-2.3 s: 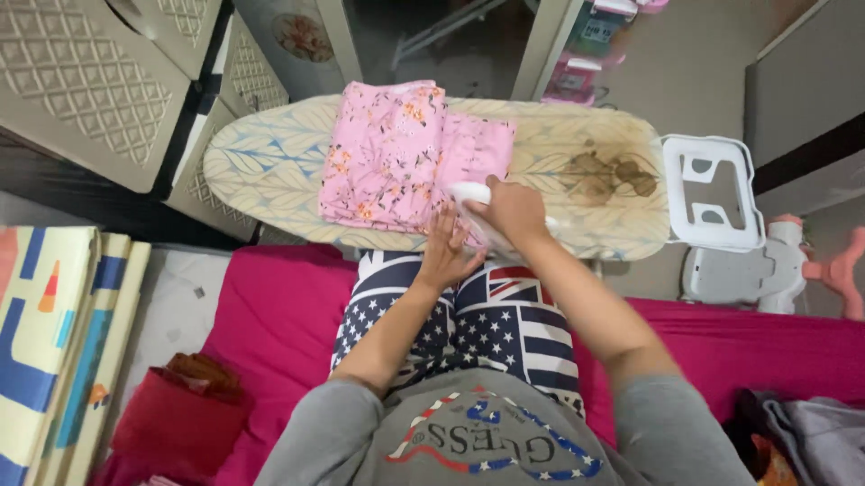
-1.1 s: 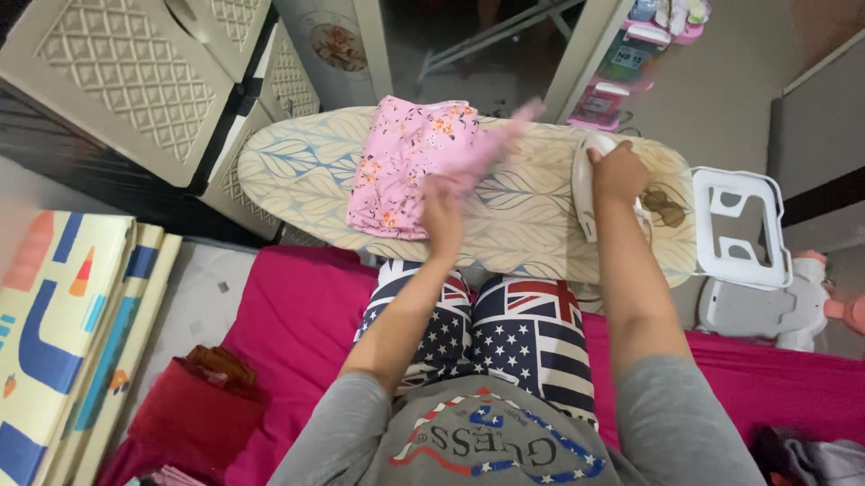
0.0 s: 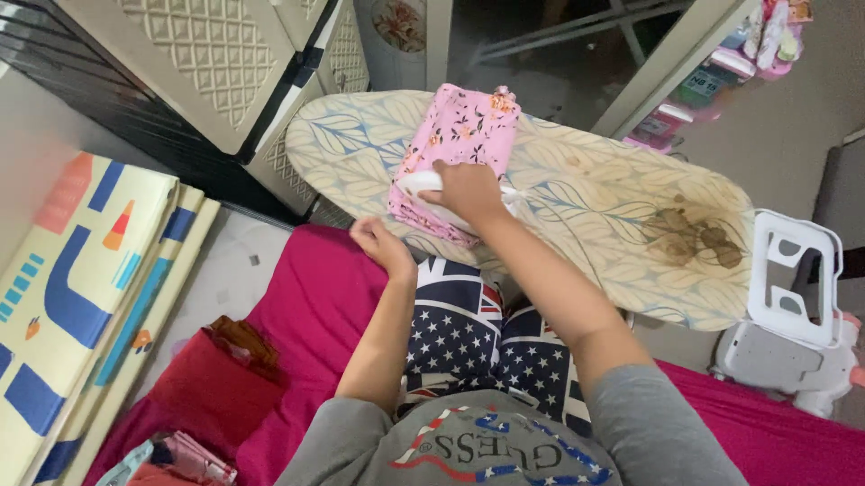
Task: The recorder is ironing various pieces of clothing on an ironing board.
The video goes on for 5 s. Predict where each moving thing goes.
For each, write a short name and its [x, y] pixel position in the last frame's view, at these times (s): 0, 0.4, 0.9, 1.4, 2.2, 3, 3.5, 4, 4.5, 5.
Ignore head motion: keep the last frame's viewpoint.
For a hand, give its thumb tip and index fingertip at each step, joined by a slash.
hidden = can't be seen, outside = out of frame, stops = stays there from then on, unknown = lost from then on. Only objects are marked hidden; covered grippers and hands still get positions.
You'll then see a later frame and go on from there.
pink floral garment: [457, 151] [457, 151] [455, 156] [455, 162] [460, 148] [449, 190] [230, 263] [186, 294] hidden hidden
white clothes iron: [453, 197] [421, 180] [481, 227] [488, 160] [481, 103] [586, 224] [561, 205] stops
left hand: [381, 215]/[379, 215] [367, 202]/[347, 197] [411, 192]/[402, 199] [407, 192]/[401, 197] [442, 179]/[411, 156] [442, 196]/[432, 179] [280, 266]/[262, 254] [265, 304]/[220, 319] [546, 272]/[541, 238] [771, 474]/[799, 456]
right hand: [419, 196]/[441, 173] [382, 178]/[404, 158] [449, 223]/[474, 202] [460, 163]/[483, 137] [443, 85]/[472, 71] [562, 195]/[608, 180] [320, 237]/[327, 204] [297, 275]/[288, 246] [671, 283]/[703, 272] outside

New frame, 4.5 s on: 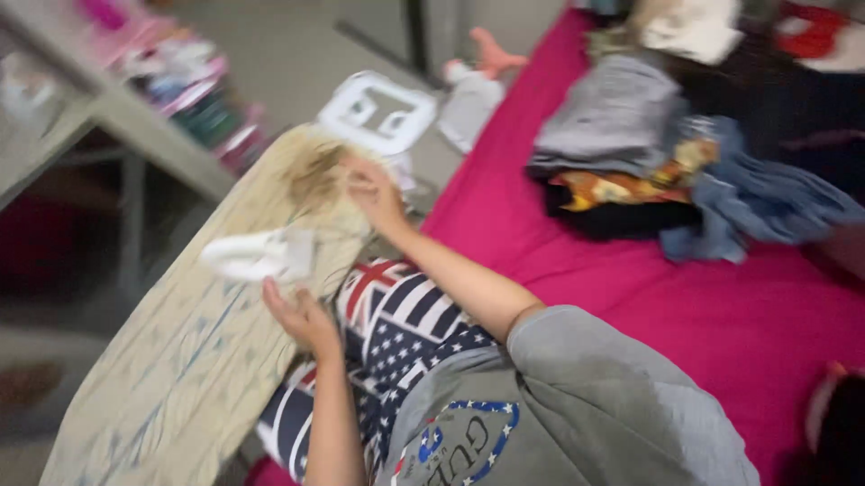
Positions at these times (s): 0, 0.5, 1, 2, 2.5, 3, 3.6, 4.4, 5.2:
white clothes iron: [259, 255] [259, 255] [259, 255] [354, 145] [408, 111] [376, 147] stops
light grey sports shorts: [608, 115] [646, 137] [563, 139] [324, 356] [308, 314] [104, 310] [143, 329] [120, 96] [257, 275]
left hand: [304, 289]/[270, 283] [504, 190]/[497, 166] [453, 173]/[466, 182] [270, 353]/[273, 351] [283, 309]/[290, 296] [144, 380]/[72, 268] outside outside [220, 361]/[206, 364]
right hand: [353, 193]/[351, 167] [631, 162]/[639, 153] [615, 118]/[615, 116] [358, 132]/[358, 125] [382, 105]/[389, 84] [199, 163]/[160, 140] [197, 81]/[152, 26] outside [367, 183]/[383, 144]

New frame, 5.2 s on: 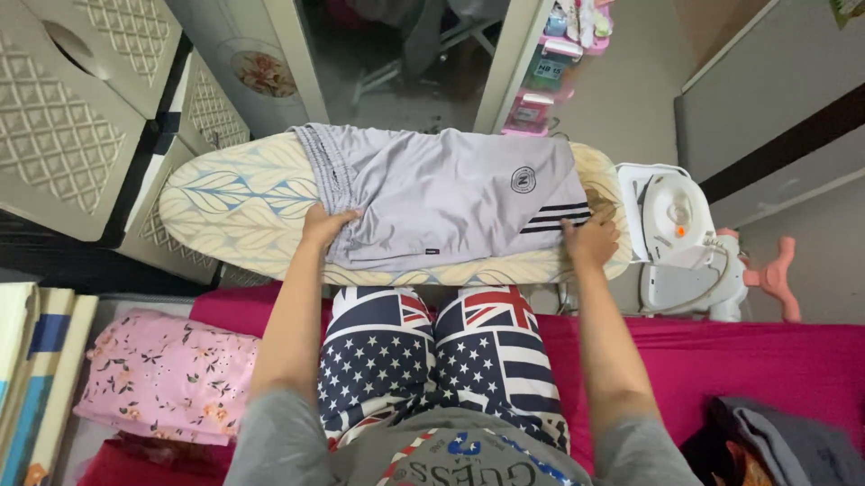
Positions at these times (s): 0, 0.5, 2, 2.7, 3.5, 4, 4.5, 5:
white clothes iron: [674, 219] [680, 217] [565, 185] [424, 161] [435, 244] [613, 198] [628, 206] [628, 206]
light grey sports shorts: [446, 193] [448, 207] [430, 197] [440, 207] [435, 200] [436, 193] [440, 194] [425, 247]
left hand: [357, 214]/[346, 204] [323, 229]/[306, 223] [291, 222]/[292, 217] [293, 221]/[288, 218] [289, 221]/[288, 218] [283, 233]/[320, 211] [312, 241]/[317, 218] [296, 334]/[294, 309]
right hand: [569, 216]/[613, 205] [667, 202]/[704, 198] [549, 163]/[586, 164] [389, 159]/[417, 148] [405, 243]/[437, 230] [593, 177]/[633, 160] [577, 262]/[588, 237] [599, 327]/[599, 307]

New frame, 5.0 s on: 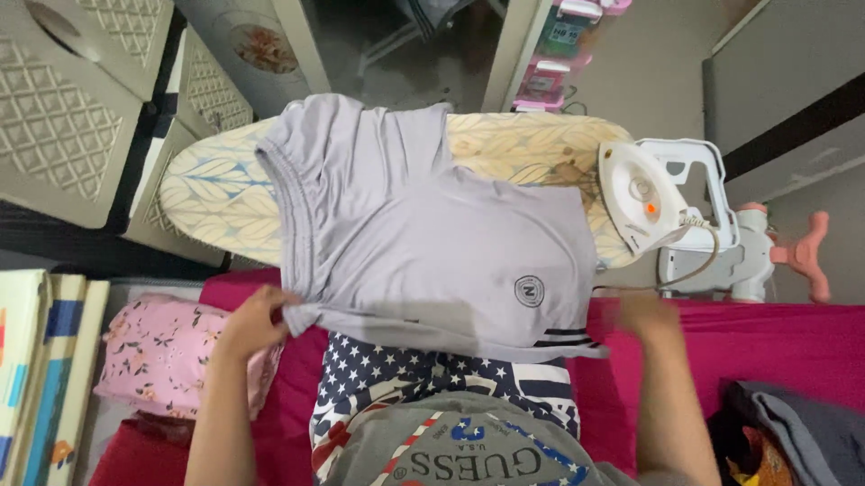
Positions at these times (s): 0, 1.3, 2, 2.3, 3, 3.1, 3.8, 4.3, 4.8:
white clothes iron: [641, 196] [520, 195] [616, 179] [616, 179] [616, 179] [616, 179] [578, 193] [332, 230] [484, 141]
light grey sports shorts: [426, 236] [415, 237] [399, 229] [400, 226] [399, 228] [401, 229] [394, 236] [391, 232] [401, 230]
left hand: [295, 325]/[293, 300] [284, 214]/[283, 212] [265, 209]/[268, 212] [257, 208]/[267, 207] [255, 199]/[265, 196] [255, 199]/[264, 197] [248, 211]/[264, 207] [236, 207]/[250, 203] [239, 203]/[255, 198]
right hand: [605, 318]/[606, 297] [494, 191]/[528, 175] [433, 149]/[428, 145] [476, 218]/[477, 210] [508, 212]/[529, 222] [532, 221]/[558, 228] [560, 181]/[603, 165] [313, 238]/[345, 210] [471, 134]/[512, 123]

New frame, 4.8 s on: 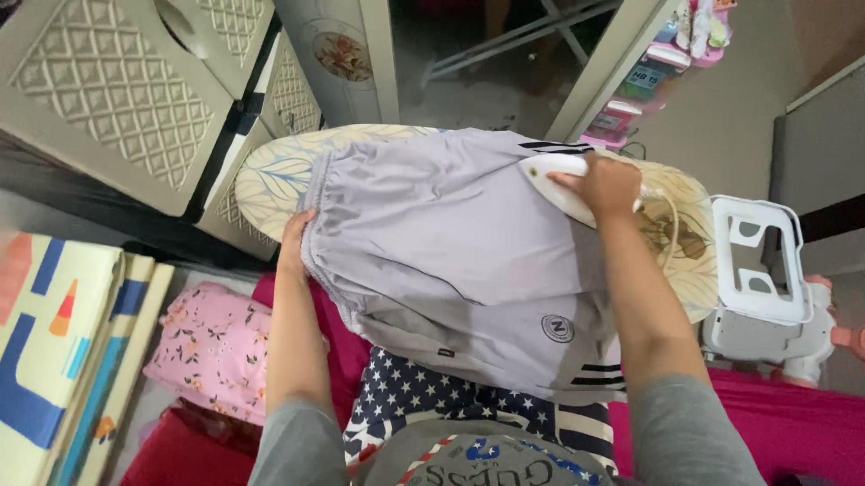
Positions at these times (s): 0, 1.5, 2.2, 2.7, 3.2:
white clothes iron: [574, 186] [719, 246] stops
light grey sports shorts: [459, 257] [454, 264] [468, 324] [462, 317] [469, 323]
left hand: [310, 211]/[323, 206] [339, 183]/[332, 174] [299, 293]/[324, 261] [340, 274]/[328, 256] [348, 305]/[343, 261]
right hand: [549, 173]/[592, 166] [569, 167]/[586, 164] [639, 327]/[630, 315] [532, 297]/[550, 280] [588, 276]/[578, 263]

